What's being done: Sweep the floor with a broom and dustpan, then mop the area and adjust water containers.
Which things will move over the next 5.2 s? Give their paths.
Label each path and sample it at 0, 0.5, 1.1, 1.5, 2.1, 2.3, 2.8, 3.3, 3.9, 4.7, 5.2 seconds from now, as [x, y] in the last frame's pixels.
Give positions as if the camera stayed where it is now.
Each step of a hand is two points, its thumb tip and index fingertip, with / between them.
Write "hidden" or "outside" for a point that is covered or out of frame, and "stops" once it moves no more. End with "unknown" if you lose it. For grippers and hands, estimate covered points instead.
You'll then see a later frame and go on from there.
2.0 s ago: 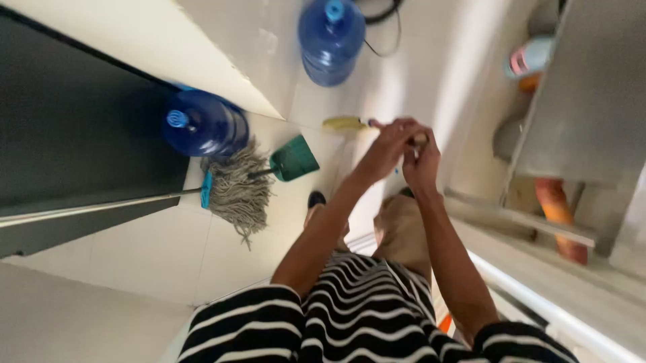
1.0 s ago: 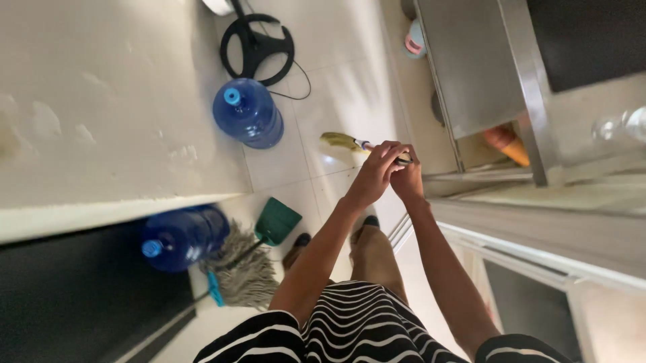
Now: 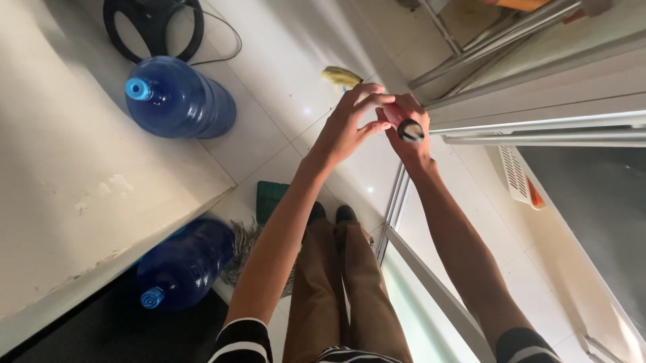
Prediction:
grass broom with red handle: [371, 98] [305, 139] [231, 230] [207, 259] [224, 233] [246, 214] [325, 109] [338, 71] [341, 84] [285, 70] [278, 110]
green long-handled dustpan: [272, 202] [272, 202] [272, 202] [272, 202] [274, 201] [279, 180] [308, 140] [307, 128] [311, 133] [291, 146] [291, 139]
curved blue plastic scrap: [347, 83] [347, 83] [347, 83] [347, 83] [347, 83] [347, 83] [347, 83] [347, 83] [324, 106] [293, 136] [299, 134]
left hand: [389, 126]/[391, 98] [330, 172]/[324, 153] [249, 254]/[237, 240] [234, 261]/[223, 256] [266, 249]/[266, 250] [273, 230]/[273, 233] [303, 174]/[303, 175] [302, 141]/[302, 144] [308, 141]/[307, 139] [285, 163]/[287, 164] [280, 161]/[280, 163]
right hand: [381, 114]/[384, 105] [323, 166]/[319, 152] [247, 249]/[235, 238] [218, 273]/[216, 265] [238, 256]/[240, 246] [260, 239]/[260, 230] [333, 156]/[334, 146] [341, 109]/[346, 99] [336, 112]/[341, 102] [294, 100]/[296, 89] [298, 150]/[299, 141]

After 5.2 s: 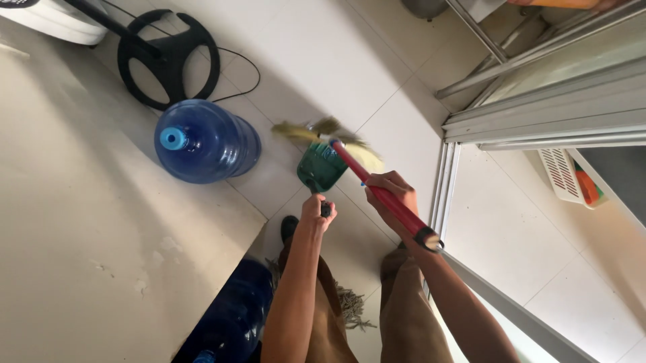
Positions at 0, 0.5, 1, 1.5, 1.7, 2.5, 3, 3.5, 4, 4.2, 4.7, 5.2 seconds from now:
grass broom with red handle: [341, 150] [414, 111] [452, 173] [497, 198] [532, 202] [633, 186] [636, 241] [590, 262] [491, 273] [471, 265] [406, 181] [477, 221]
green long-handled dustpan: [321, 167] [328, 159] [339, 156] [362, 157] [379, 167] [444, 158] [437, 172] [410, 163] [377, 144] [376, 152] [371, 147] [381, 137]
curved blue plastic scrap: [331, 161] [339, 159] [345, 164] hidden hidden hidden [413, 181] [386, 176] [362, 151] [361, 159] [363, 155] [366, 150]
left hand: [324, 196]/[323, 197] [324, 189]/[323, 189] [324, 172]/[320, 171] [350, 172]/[346, 172] [364, 179]/[359, 178] [410, 168]/[404, 168] [404, 167]/[397, 169] [377, 147]/[371, 147] [351, 130]/[346, 129] [351, 135]/[347, 134] [351, 137]/[346, 136] [357, 123]/[353, 124]
right hand: [367, 190]/[368, 180] [428, 171]/[434, 163] [458, 208]/[463, 210] [498, 238]/[505, 237] [524, 245]/[533, 245] [612, 200]/[626, 205] [619, 241]/[629, 250] [565, 272]/[577, 284] [456, 256]/[464, 264] [431, 237]/[440, 242] [382, 169]/[388, 174] [430, 213]/[440, 220]

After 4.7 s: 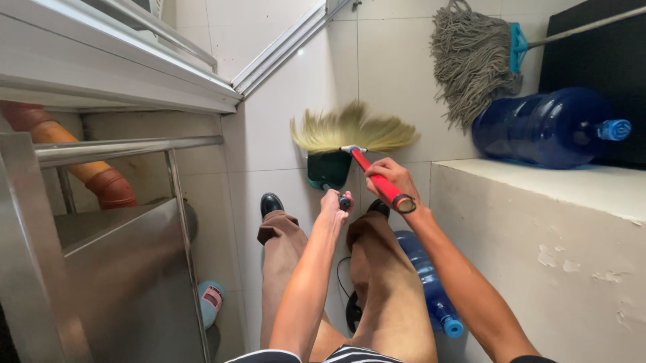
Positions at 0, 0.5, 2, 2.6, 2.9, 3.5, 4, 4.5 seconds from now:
grass broom with red handle: [357, 154] [361, 100] outside [359, 27] [343, 8] [305, 89] [279, 44] [289, 122]
green long-handled dustpan: [328, 168] [315, 171] [307, 97] [312, 73] [307, 77] [291, 117] [280, 125] [279, 140]
curved blue plastic scrap: [325, 153] [319, 156] [310, 87] [314, 63] [309, 69] [296, 100] [286, 126] hidden
left hand: [339, 192]/[340, 194] [328, 199]/[330, 200] [312, 126]/[314, 127] [316, 94]/[318, 95] [311, 103]/[313, 104] [292, 132]/[294, 132] [283, 159]/[285, 160] [277, 170]/[280, 171]
right hand: [369, 182]/[369, 175] [393, 145]/[393, 135] [417, 27]/[421, 19] [368, 56]/[368, 47] [371, 51]/[372, 40] [324, 110]/[319, 103] [301, 91]/[297, 83] [321, 151]/[316, 144]

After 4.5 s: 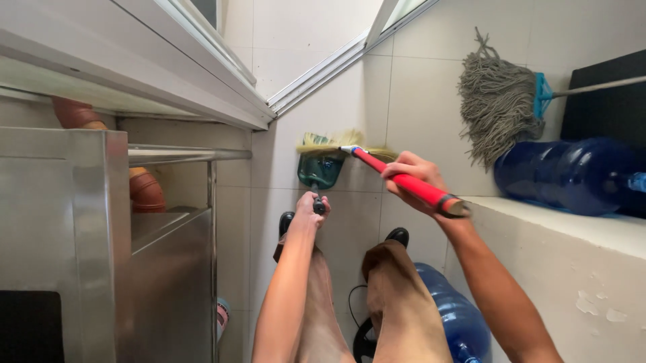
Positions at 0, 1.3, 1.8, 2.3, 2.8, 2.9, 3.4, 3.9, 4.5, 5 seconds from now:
grass broom with red handle: [360, 153] [368, 206] [406, 203] [405, 218] [400, 229] [399, 231] [405, 243] [397, 297] [385, 278] [362, 323]
green long-handled dustpan: [320, 165] [319, 203] [330, 233] [343, 263] [345, 262] [346, 262] [350, 264] [351, 261] [343, 268] [336, 269]
curved blue plastic scrap: hidden [323, 206] [334, 236] [347, 266] hidden hidden hidden hidden hidden hidden
left hand: [316, 194]/[317, 195] [316, 245]/[318, 247] [327, 276]/[329, 279] [345, 291]/[348, 293] [349, 283]/[350, 281] [352, 282]/[354, 279] [361, 273]/[363, 270] [363, 285]/[363, 282] [348, 295]/[349, 293] [337, 297]/[340, 297]
right hand: [389, 184]/[386, 177] [384, 264]/[385, 258] [408, 249]/[409, 244] [407, 262]/[408, 258] [396, 268]/[396, 262] [398, 267]/[398, 262] [403, 274]/[403, 267] [415, 306]/[417, 302] [392, 308]/[394, 304] [401, 345]/[403, 340]

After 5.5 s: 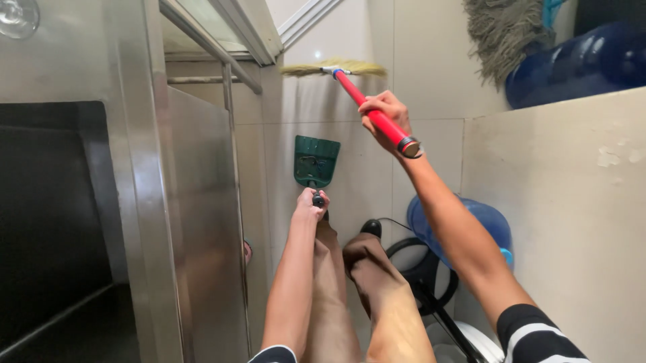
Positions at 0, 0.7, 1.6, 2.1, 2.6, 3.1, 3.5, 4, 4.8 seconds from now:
grass broom with red handle: [341, 77] [318, 88] [318, 99] [393, 123] [367, 193] [342, 136] [341, 196] [353, 116] [339, 182]
green long-handled dustpan: [315, 162] [305, 152] [309, 148] [328, 192] [331, 198] [324, 191] [321, 195] [316, 184] [314, 177]
curved blue plastic scrap: hidden hidden hidden [333, 194] hidden hidden hidden hidden [319, 180]
left hand: [316, 190]/[318, 190] [303, 177]/[306, 179] [305, 187]/[308, 188] [329, 213]/[331, 214] [335, 208]/[335, 207] [325, 212]/[327, 214] [321, 219]/[323, 221] [314, 213]/[317, 215] [311, 208]/[315, 210]
right hand: [362, 118]/[361, 109] [345, 131]/[340, 121] [374, 141]/[373, 137] [404, 162]/[405, 157] [386, 208]/[384, 204] [356, 169]/[355, 163] [371, 214]/[367, 209] [366, 153]/[365, 147] [373, 237]/[372, 231]

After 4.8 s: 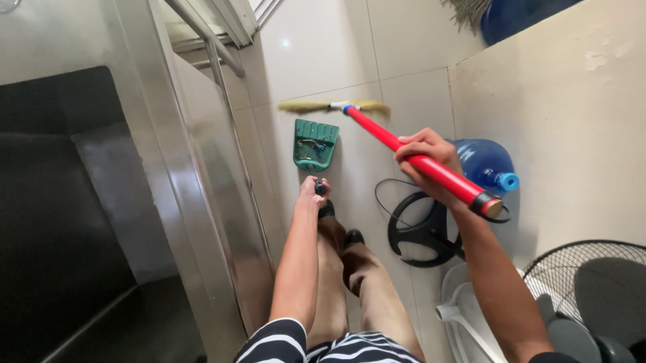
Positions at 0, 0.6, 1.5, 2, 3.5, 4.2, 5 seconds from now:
grass broom with red handle: [354, 114] [397, 135] [327, 154] [364, 180] [331, 190] [324, 189] [319, 192]
green long-handled dustpan: [314, 145] [326, 187] [307, 210] [321, 188] [316, 197] [318, 195] [315, 205]
curved blue plastic scrap: [320, 147] [331, 189] hidden hidden hidden hidden hidden
left hand: [317, 177]/[321, 179] [326, 215]/[326, 215] [312, 234]/[313, 236] [318, 232]/[320, 235] [319, 221]/[319, 222] [320, 229]/[322, 231] [317, 235]/[320, 237]
right hand: [400, 165]/[398, 157] [403, 175]/[403, 170] [355, 204]/[347, 199] [401, 239]/[391, 232] [384, 215]/[385, 212] [372, 214]/[371, 214] [360, 216]/[358, 215]

